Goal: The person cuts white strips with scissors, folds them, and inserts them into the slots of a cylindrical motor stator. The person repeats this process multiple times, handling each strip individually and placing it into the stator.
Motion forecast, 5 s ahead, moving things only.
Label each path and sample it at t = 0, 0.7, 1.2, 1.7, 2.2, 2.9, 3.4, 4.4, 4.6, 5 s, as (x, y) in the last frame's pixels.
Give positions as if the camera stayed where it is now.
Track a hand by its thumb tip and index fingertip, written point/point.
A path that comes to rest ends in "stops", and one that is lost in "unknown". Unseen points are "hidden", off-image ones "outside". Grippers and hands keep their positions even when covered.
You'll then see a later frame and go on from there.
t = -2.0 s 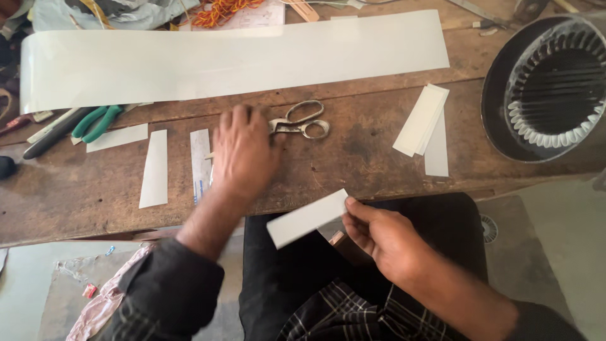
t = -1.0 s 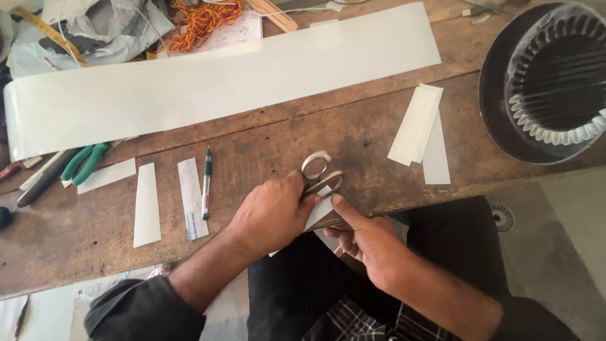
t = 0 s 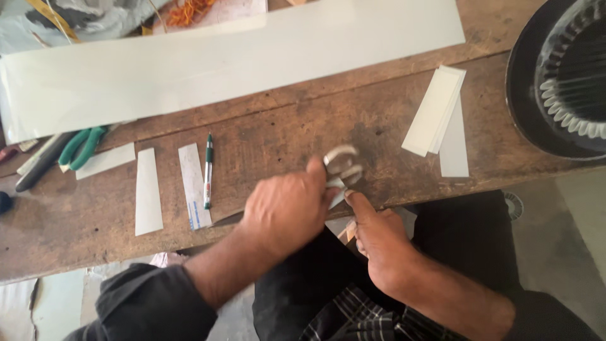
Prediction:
metal scissors: (298, 192) (284, 180) (281, 170) (254, 211) (254, 211) (255, 220) (249, 215) (297, 159) (333, 149) (272, 199)
white insulation strip: (311, 210) (312, 207) (349, 173) (349, 171) (350, 172) (349, 174) (350, 175) (334, 197) (360, 178) (352, 168)
left hand: (334, 185)/(310, 175) (332, 183)/(301, 161) (326, 152)/(307, 146) (296, 196)/(277, 187) (297, 196)/(278, 188) (290, 196)/(276, 187) (293, 199)/(274, 194) (340, 154)/(318, 146) (387, 155)/(355, 139) (310, 181)/(293, 177)
right hand: (352, 196)/(355, 221) (353, 192)/(352, 211) (337, 186)/(338, 203) (314, 198)/(315, 202) (320, 196)/(317, 201) (312, 202)/(318, 218) (317, 201)/(315, 218) (346, 212)/(343, 219) (332, 203)/(327, 211) (319, 190)/(311, 204)

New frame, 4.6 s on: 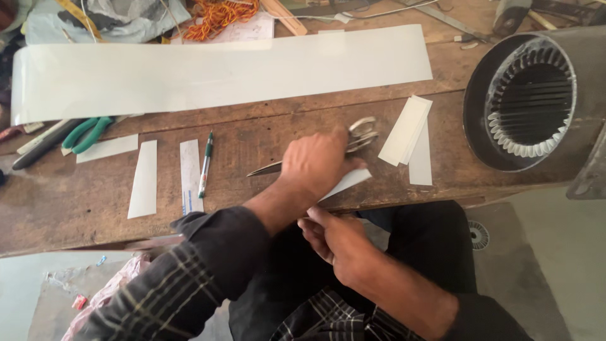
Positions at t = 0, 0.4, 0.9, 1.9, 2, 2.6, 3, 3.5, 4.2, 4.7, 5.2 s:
metal scissors: (317, 154) (260, 192) (248, 198) (248, 198) (251, 204) (222, 202) (231, 204) (283, 179) (283, 185) (281, 180) (276, 184)
white insulation strip: (339, 186) (333, 179) (334, 181) (334, 180) (335, 180) (307, 192) (298, 201) (304, 202) (309, 209) (301, 213) (301, 215)
left hand: (364, 166)/(337, 151) (295, 182)/(280, 178) (281, 185)/(267, 175) (284, 188)/(268, 173) (285, 192)/(272, 176) (277, 194)/(241, 170) (272, 194)/(248, 186) (319, 179)/(301, 169) (321, 184)/(300, 173) (317, 178)/(300, 169) (313, 177)/(294, 174)
right hand: (312, 208)/(308, 216) (302, 195)/(294, 209) (307, 198)/(300, 214) (306, 198)/(300, 212) (307, 196)/(298, 210) (330, 197)/(328, 208) (335, 196)/(335, 207) (336, 198)/(337, 218) (337, 202)/(338, 225) (335, 200)/(337, 220) (336, 197)/(335, 220)

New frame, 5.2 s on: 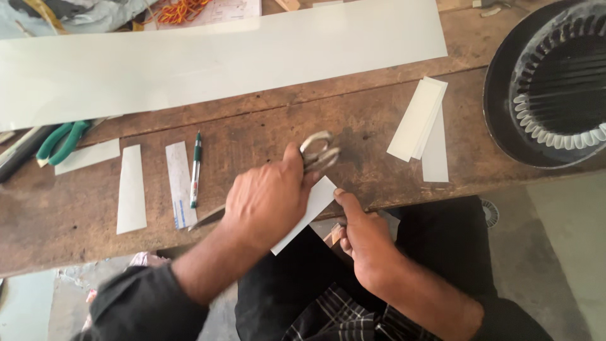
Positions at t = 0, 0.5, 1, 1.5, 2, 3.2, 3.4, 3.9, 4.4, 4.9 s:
metal scissors: (272, 188) (240, 156) (241, 144) stops
white insulation strip: (303, 214) (298, 211) (312, 197) (342, 221) (364, 189) (511, 94) (515, 89) (508, 92) hidden hidden
left hand: (313, 177)/(292, 172) (258, 146)/(256, 124) (315, 191)/(312, 177) (361, 237)/(367, 206) (397, 218)/(407, 186) (499, 108)/(513, 92) (490, 112)/(510, 90) (489, 109)/(506, 89) (487, 106)/(513, 82) (503, 106)/(513, 92)
right hand: (339, 193)/(340, 217) (340, 193)/(336, 213) (342, 203)/(336, 214) (370, 224)/(368, 221) (413, 201)/(403, 207) outside outside outside outside outside

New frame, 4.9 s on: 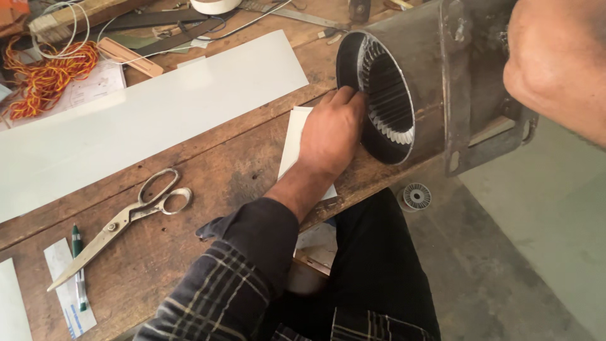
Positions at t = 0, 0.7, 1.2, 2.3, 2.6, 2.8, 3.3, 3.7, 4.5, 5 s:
white insulation strip: (294, 144) (294, 144) (294, 144) (294, 144) (294, 144) (294, 144) (294, 144) (274, 157) (223, 193) (316, 142)
white insulation strip: hidden hidden hidden hidden hidden hidden hidden (275, 159) (234, 215) (303, 156)
left hand: (360, 114)/(363, 100) (349, 115)/(347, 107) (359, 112)/(360, 104) (356, 114)/(362, 102) (354, 110)/(359, 101) (337, 119)/(334, 96) (284, 230)/(257, 185) (298, 218)/(266, 180) (216, 236)/(210, 235) (286, 176)/(280, 174)
right hand: (538, 54)/(533, 40) (537, 50)/(532, 41) (535, 46)/(531, 41) (532, 28)/(529, 31) (531, 23)/(528, 28) (529, 20)/(527, 27) outside outside/(552, 9) (290, 233)/(283, 245) (320, 270)/(311, 279)

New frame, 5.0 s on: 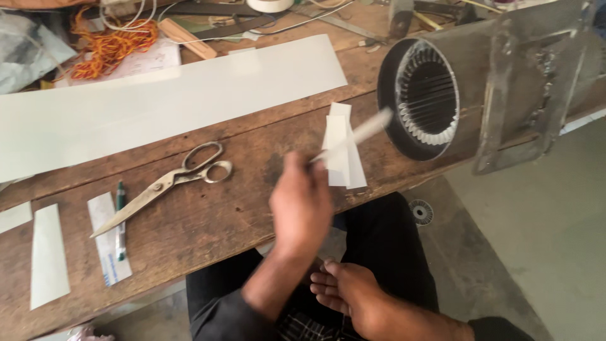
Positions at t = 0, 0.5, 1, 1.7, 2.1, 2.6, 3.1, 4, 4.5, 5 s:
white insulation strip: (350, 138) (286, 252) (313, 245) (316, 257) (308, 241) (307, 234) (310, 238) (311, 236) stops
left hand: (321, 165)/(314, 163) (257, 234)/(256, 232) (278, 226)/(276, 222) (282, 228)/(282, 227) (266, 222)/(269, 223) (268, 212)/(260, 214) (273, 215)/(264, 213) (273, 211)/(259, 216) (276, 215)/(268, 213) (275, 215)/(265, 217)
right hand: (332, 264)/(321, 272) (280, 220)/(270, 230) (292, 224)/(288, 227) (290, 229)/(286, 232) (283, 222)/(279, 225) (280, 220)/(272, 223) (283, 223)/(279, 225) (284, 217)/(279, 217) (288, 218)/(281, 218) (289, 215)/(282, 216)

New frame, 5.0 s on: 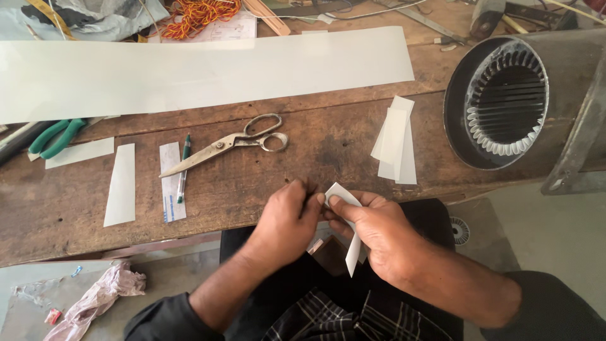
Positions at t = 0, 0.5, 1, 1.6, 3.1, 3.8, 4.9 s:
white insulation strip: (354, 225) (347, 224) (298, 171) (343, 226) (352, 236) (351, 238) (353, 233)
left hand: (321, 196)/(310, 196) (307, 192)/(304, 187) (260, 193)/(265, 193) (317, 195)/(310, 189) (321, 203)/(322, 207) (319, 208)/(313, 209) (319, 205)/(310, 204)
right hand: (334, 199)/(326, 199) (327, 202)/(322, 206) (370, 164)/(364, 174) (331, 191)/(323, 197) (334, 208)/(328, 210) (333, 212)/(327, 214) (336, 206)/(329, 208)

